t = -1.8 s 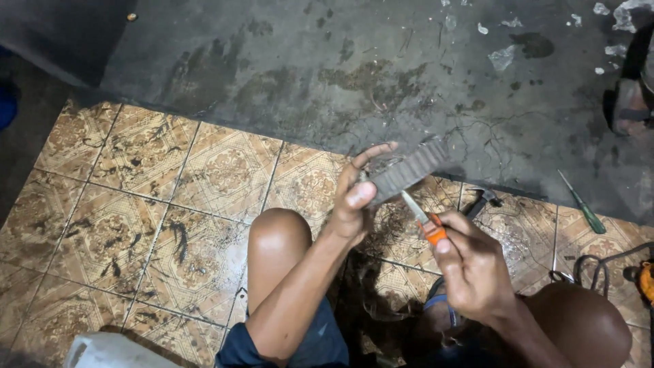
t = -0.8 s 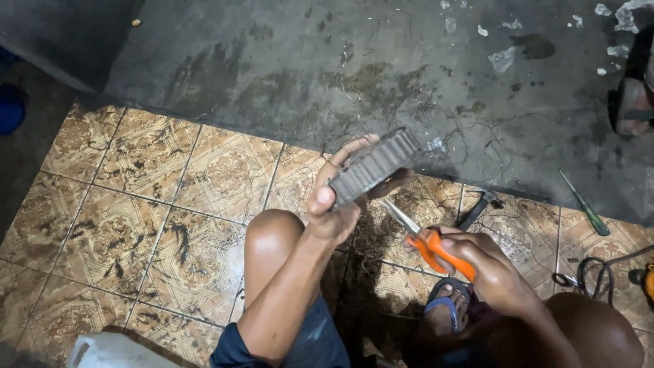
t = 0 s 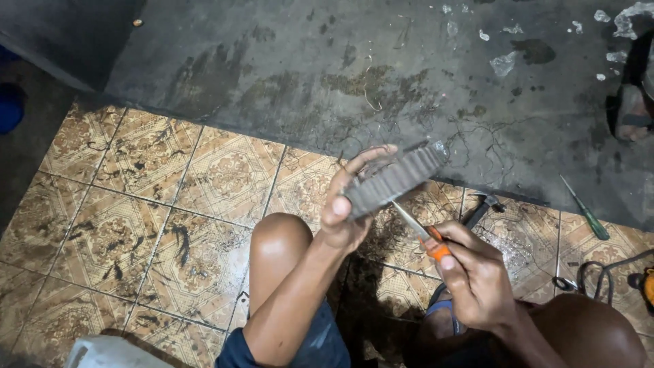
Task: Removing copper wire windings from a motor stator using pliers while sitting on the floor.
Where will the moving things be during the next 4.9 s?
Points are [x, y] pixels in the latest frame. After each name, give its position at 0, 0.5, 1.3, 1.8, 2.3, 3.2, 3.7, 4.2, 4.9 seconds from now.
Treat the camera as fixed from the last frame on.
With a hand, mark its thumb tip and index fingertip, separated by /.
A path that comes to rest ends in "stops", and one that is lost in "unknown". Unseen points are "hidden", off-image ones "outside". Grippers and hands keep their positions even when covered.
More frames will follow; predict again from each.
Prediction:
grey slotted motor stator ring: [393, 179] [400, 182] [399, 184] [401, 181] [396, 182] [358, 153] [363, 180] [383, 202] [391, 185]
orange-handled long-nose pliers: [430, 240] [429, 241] [423, 229] [422, 221] [421, 226] [476, 205] [481, 232] [455, 238] [418, 248]
left hand: [348, 205]/[384, 149] [376, 210]/[380, 153] [377, 214]/[380, 153] [377, 204]/[386, 156] [364, 204]/[386, 155] [325, 180]/[353, 131] [319, 209]/[363, 142] [338, 228]/[378, 159] [358, 204]/[383, 155]
right hand: [442, 258]/[422, 254] [434, 255]/[419, 245] [423, 240]/[413, 237] [420, 234]/[410, 223] [443, 222]/[429, 234] [498, 223]/[460, 204] [503, 249]/[487, 249] [476, 239]/[452, 247] [430, 257]/[415, 262]

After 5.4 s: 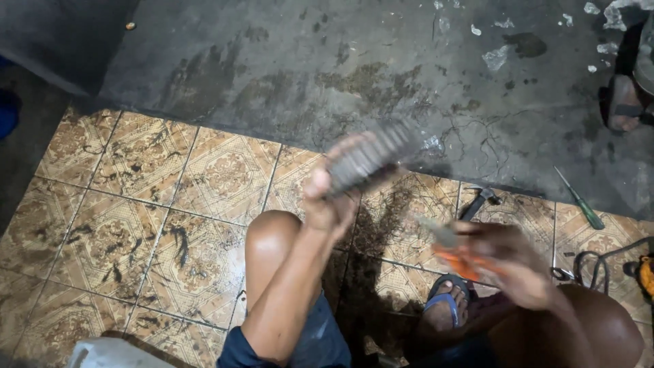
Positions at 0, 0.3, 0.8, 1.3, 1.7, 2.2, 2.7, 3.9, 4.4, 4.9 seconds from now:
grey slotted motor stator ring: [370, 157] [336, 145] [342, 163] [372, 185] [381, 189] [395, 193] [394, 196] [355, 166] [382, 184] [368, 172]
orange-handled long-nose pliers: [455, 250] [498, 206] [456, 235] [442, 233] [430, 240] [408, 237] [416, 234] [423, 239] [415, 236] [421, 247]
left hand: [313, 177]/[363, 128] [295, 171]/[338, 114] [296, 182]/[345, 132] [330, 208]/[355, 152] [342, 211]/[371, 154] [359, 210]/[385, 158] [363, 208]/[385, 159] [318, 182]/[356, 132] [348, 200]/[374, 150] [326, 191]/[358, 143]
right hand: [497, 258]/[465, 255] [524, 223]/[513, 246] [472, 260]/[466, 235] [458, 243]/[443, 240] [444, 238]/[432, 262] [423, 244]/[403, 249] [428, 228]/[410, 241] [449, 244]/[429, 254] [436, 242]/[410, 252] [430, 262]/[415, 269]

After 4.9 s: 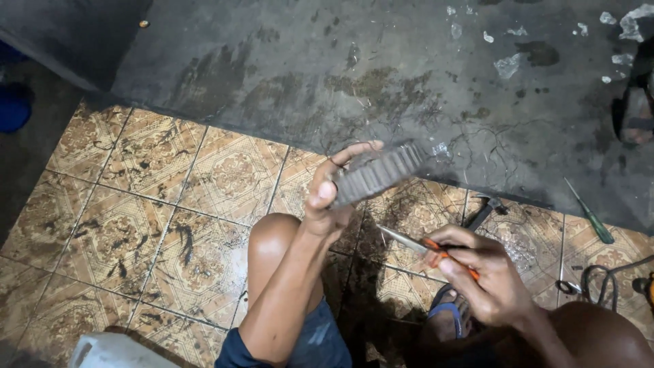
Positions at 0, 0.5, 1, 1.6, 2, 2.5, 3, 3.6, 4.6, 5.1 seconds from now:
grey slotted motor stator ring: [378, 173] [401, 198] [363, 164] [369, 179] [379, 178] [375, 173] [365, 153] [399, 179] [418, 194] [365, 155]
orange-handled long-nose pliers: [429, 250] [419, 239] [411, 243] [428, 235] [422, 259] [429, 245] [414, 237] [549, 225] [517, 190] [481, 204]
left hand: [335, 191]/[369, 144] [358, 213]/[397, 160] [322, 183]/[362, 145] [324, 196]/[374, 150] [345, 195]/[368, 147] [342, 193]/[369, 146] [337, 166]/[369, 135] [399, 204]/[383, 150] [425, 215]/[397, 153] [328, 150]/[370, 131]
right hand: [438, 266]/[422, 273] [435, 231]/[401, 232] [425, 255]/[405, 264] [445, 235]/[410, 237] [436, 271]/[423, 284] [448, 261]/[443, 248] [405, 277]/[398, 260] [494, 249]/[520, 223] [489, 215]/[499, 189] [480, 221]/[464, 203]

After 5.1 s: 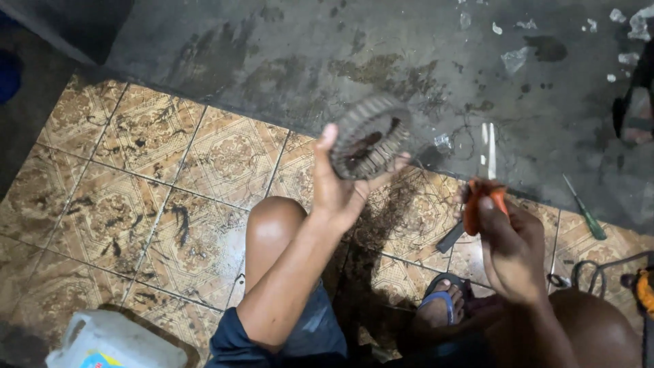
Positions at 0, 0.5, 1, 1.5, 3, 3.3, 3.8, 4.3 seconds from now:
grey slotted motor stator ring: [370, 137] [349, 133] [333, 126] [325, 119] [313, 116] [344, 125] [359, 133] [387, 149]
orange-handled long-nose pliers: [486, 189] [441, 165] [393, 186] [442, 176] outside [469, 168] [578, 136] [495, 177]
left hand: [332, 131]/[375, 112] [300, 132]/[345, 111] [277, 136]/[329, 103] [275, 129]/[316, 98] [274, 127]/[303, 95] [295, 128]/[335, 99] [320, 142]/[352, 102] [363, 171]/[360, 119]
right hand: [485, 206]/[469, 188] [410, 193]/[424, 182] [384, 210]/[391, 205] [439, 214]/[427, 181] [625, 267]/outside [457, 181]/[465, 213] [577, 156]/[557, 140] [502, 198]/[480, 191]

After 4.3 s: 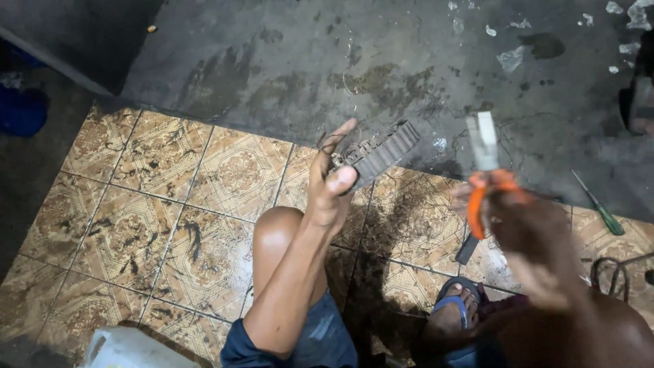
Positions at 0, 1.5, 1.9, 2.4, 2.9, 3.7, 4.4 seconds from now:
grey slotted motor stator ring: [378, 155] [381, 160] [393, 167] [413, 187] [358, 167] [403, 201] [433, 252]
orange-handled long-nose pliers: [488, 179] [449, 171] [459, 169] [521, 182] [528, 203] [580, 195] [451, 212]
left hand: [354, 178]/[353, 127] [355, 179]/[362, 148] [365, 191]/[372, 151] [398, 200]/[395, 172] [319, 167]/[363, 151] [419, 237]/[384, 171] [442, 290]/[425, 194]
right hand: [495, 200]/[475, 194] [438, 205]/[430, 169] [447, 203]/[442, 189] [512, 218]/[517, 168] [505, 260]/[507, 195] [554, 241]/[556, 198] [435, 247]/[447, 222]

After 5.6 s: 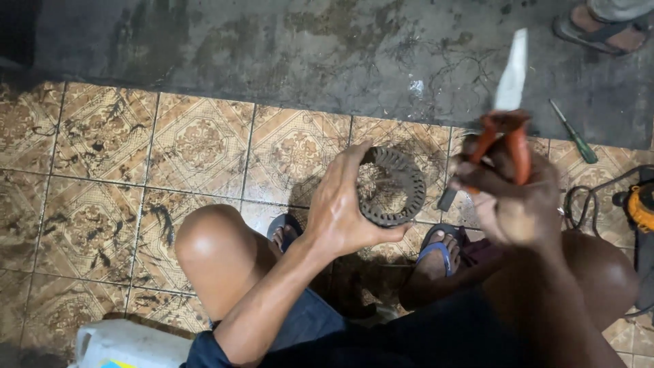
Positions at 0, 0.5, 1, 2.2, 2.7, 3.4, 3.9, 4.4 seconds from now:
grey slotted motor stator ring: [388, 186] [400, 195] [381, 179] [389, 187] [391, 188] [391, 188] [384, 191] [380, 183]
orange-handled long-nose pliers: [504, 121] [469, 117] [443, 166] [421, 208] [423, 211] [422, 207] [438, 198] [482, 184]
left hand: [404, 228]/[365, 137] [407, 234]/[389, 148] [404, 217]/[348, 135] [403, 228]/[378, 160] [402, 228]/[377, 163] [398, 228]/[374, 160] [399, 236]/[376, 161] [397, 223]/[339, 139]
right hand: [470, 174]/[478, 133] [436, 175]/[458, 171] [498, 187]/[473, 220] [451, 243]/[430, 207] [463, 233]/[432, 210] [448, 197]/[413, 222] [461, 222]/[465, 230] [531, 214]/[491, 209]

